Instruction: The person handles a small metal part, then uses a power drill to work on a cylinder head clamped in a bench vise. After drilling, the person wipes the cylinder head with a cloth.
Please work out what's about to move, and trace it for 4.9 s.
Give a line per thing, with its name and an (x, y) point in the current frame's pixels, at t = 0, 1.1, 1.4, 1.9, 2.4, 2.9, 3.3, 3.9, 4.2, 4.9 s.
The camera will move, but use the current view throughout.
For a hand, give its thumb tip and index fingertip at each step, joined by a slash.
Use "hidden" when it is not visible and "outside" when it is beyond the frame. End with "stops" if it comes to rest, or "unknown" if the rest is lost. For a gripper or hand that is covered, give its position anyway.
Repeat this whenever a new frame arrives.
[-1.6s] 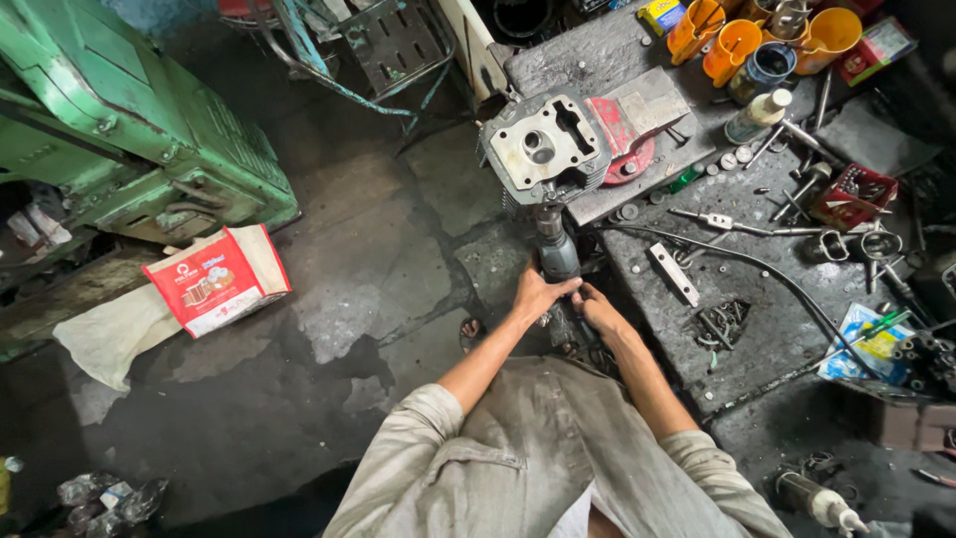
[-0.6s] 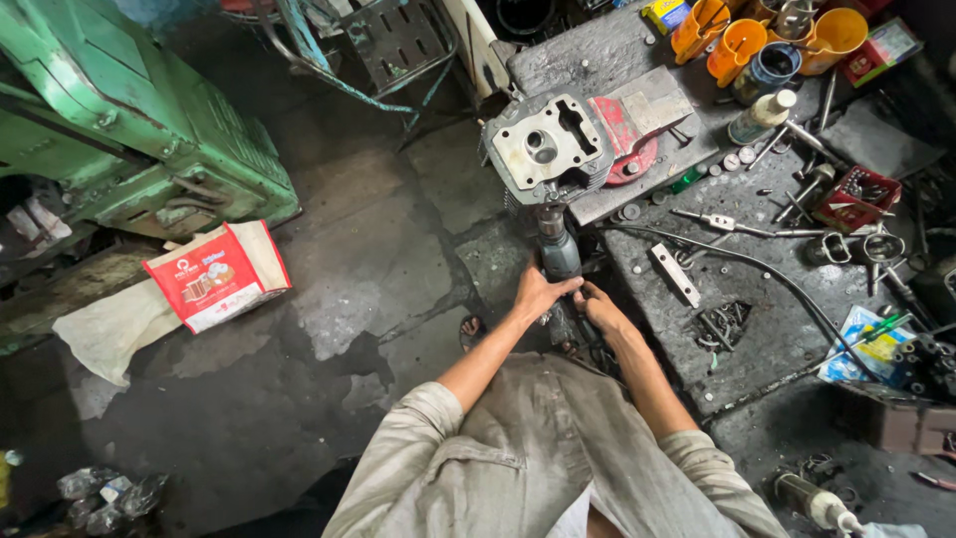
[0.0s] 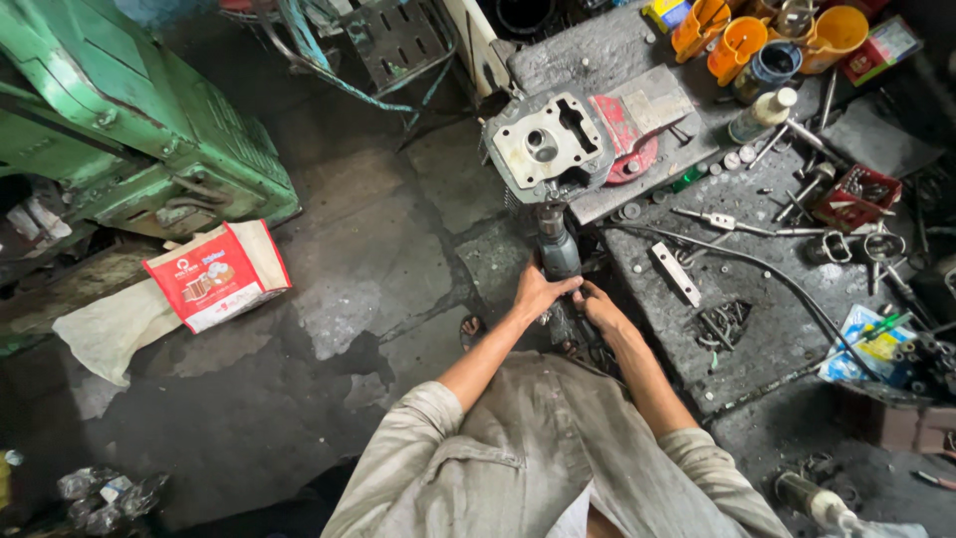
right hand: (572, 293)/(575, 281) (571, 293)/(575, 279) (572, 293)/(577, 280) (572, 294)/(574, 280) (572, 293)/(575, 281) (554, 300)/(579, 291) (570, 287)/(563, 282) stops

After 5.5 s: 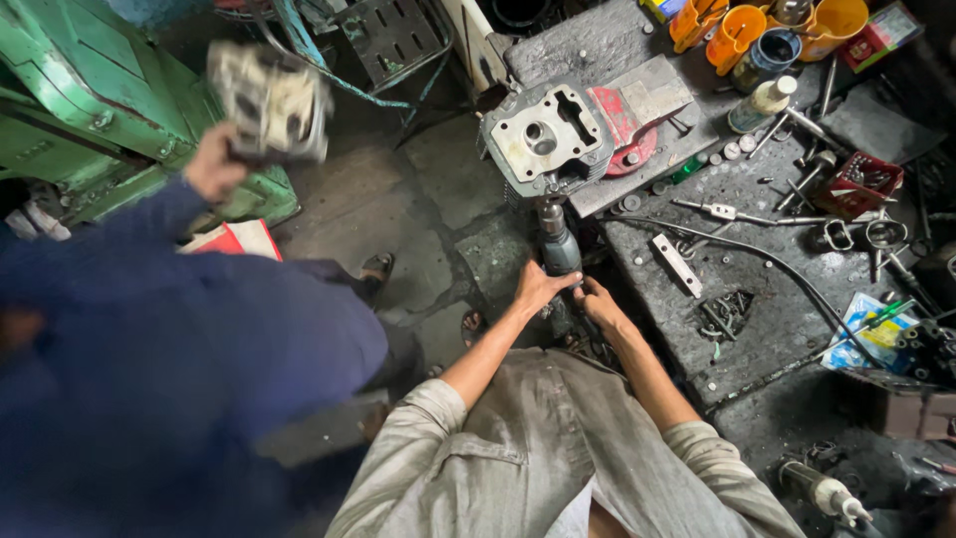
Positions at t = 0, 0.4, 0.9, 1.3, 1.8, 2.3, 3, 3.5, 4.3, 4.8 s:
grey-green power drill: (563, 256) (562, 259) (566, 273) (562, 282) (557, 288) (558, 283) (562, 276) (564, 265) (560, 260) (559, 258)
left hand: (578, 275)/(555, 248) (577, 279)/(557, 251) (580, 295)/(554, 256) (576, 270)/(557, 243) (565, 257)/(553, 243) (567, 254)/(551, 238) (571, 244)/(556, 229) (572, 231)/(559, 215) (572, 210)/(561, 197) (573, 208)/(567, 212)
right hand: (572, 288)/(576, 274) (573, 293)/(576, 280) (570, 330)/(573, 296) (562, 333)/(573, 296) (572, 295)/(562, 300) (559, 316)/(564, 292) (563, 309)/(565, 293) (558, 291)/(571, 272) (561, 286)/(560, 273) (561, 288)/(561, 272)

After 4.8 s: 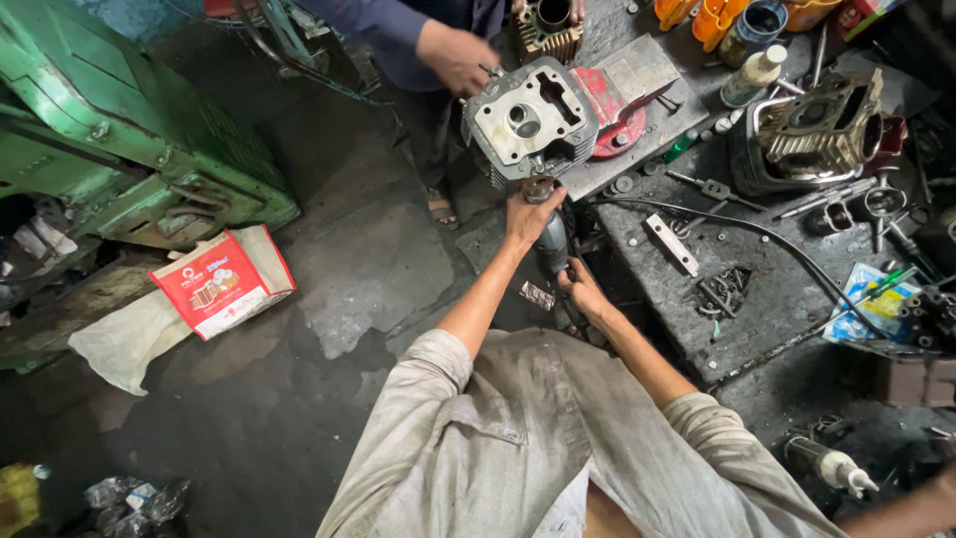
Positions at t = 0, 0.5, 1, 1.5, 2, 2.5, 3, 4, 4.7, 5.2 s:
left hand: (563, 191)/(558, 195) (558, 176)/(558, 193) (559, 178)/(559, 196) (560, 229)/(552, 212) (554, 219)/(545, 206) stops
right hand: (557, 274)/(557, 258) (557, 276)/(556, 263) (555, 286)/(565, 269) (554, 291)/(560, 259) (560, 280)/(563, 263) (567, 277)/(569, 256) (567, 280)/(568, 260) (567, 279)/(567, 259) (569, 280)/(579, 262) (567, 282)/(571, 262)

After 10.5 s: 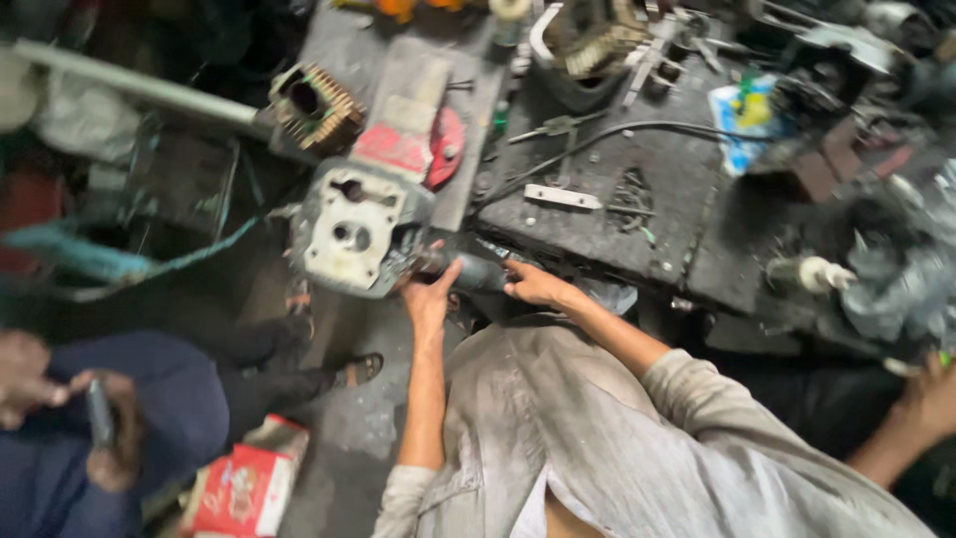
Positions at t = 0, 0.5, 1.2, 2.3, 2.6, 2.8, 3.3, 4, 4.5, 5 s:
grey-green power drill: (475, 273) (466, 280) (468, 278) (469, 283) (468, 282) (470, 283) (473, 280) (511, 284) (583, 225) (668, 181)
left hand: (459, 263)/(441, 243) (452, 267)/(431, 249) (453, 265)/(431, 247) (453, 265)/(429, 244) (455, 266)/(432, 246) (456, 267)/(434, 245) (459, 270)/(438, 245) (519, 268)/(488, 227) (516, 247)/(503, 213) (511, 279)/(510, 257)
right hand: (506, 289)/(501, 265) (508, 287)/(501, 263) (508, 288)/(501, 267) (504, 286)/(496, 265) (507, 288)/(498, 268) (507, 289)/(498, 269) (513, 288)/(509, 265) (532, 310)/(521, 286) (558, 282)/(557, 258) (639, 245)/(645, 236)

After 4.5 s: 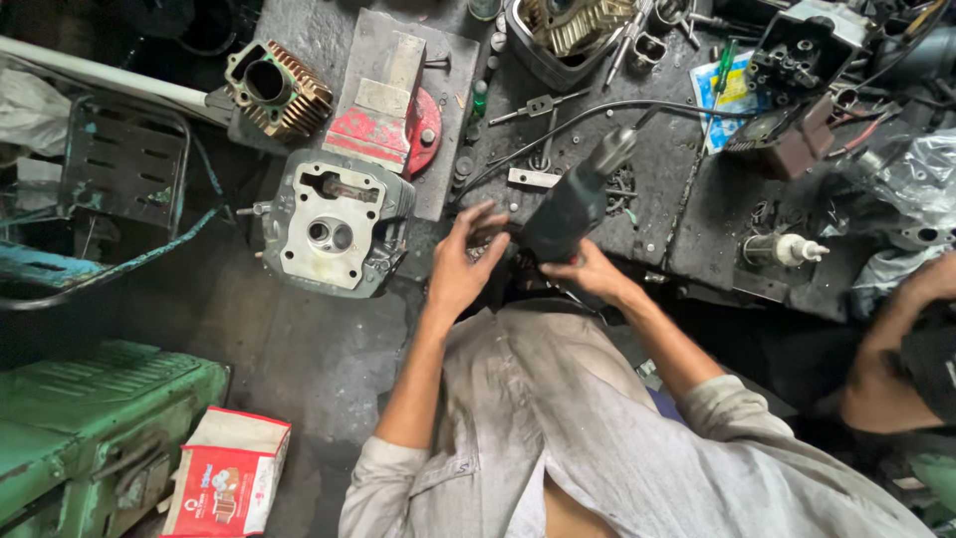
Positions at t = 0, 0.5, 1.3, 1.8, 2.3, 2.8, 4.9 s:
grey-green power drill: (571, 209) (656, 161) (659, 157) (650, 164) stops
left hand: (506, 237)/(490, 202) (500, 269)/(498, 246) (516, 285)/(518, 262) (351, 269)/(344, 256) (336, 256)/(325, 227) (328, 253)/(331, 228) (512, 137)/(499, 111)
right hand: (545, 268)/(543, 243) (625, 227)/(630, 216) (640, 217)/(679, 190) (434, 226)/(412, 231) (416, 233)/(401, 229) (413, 229)/(400, 230) outside

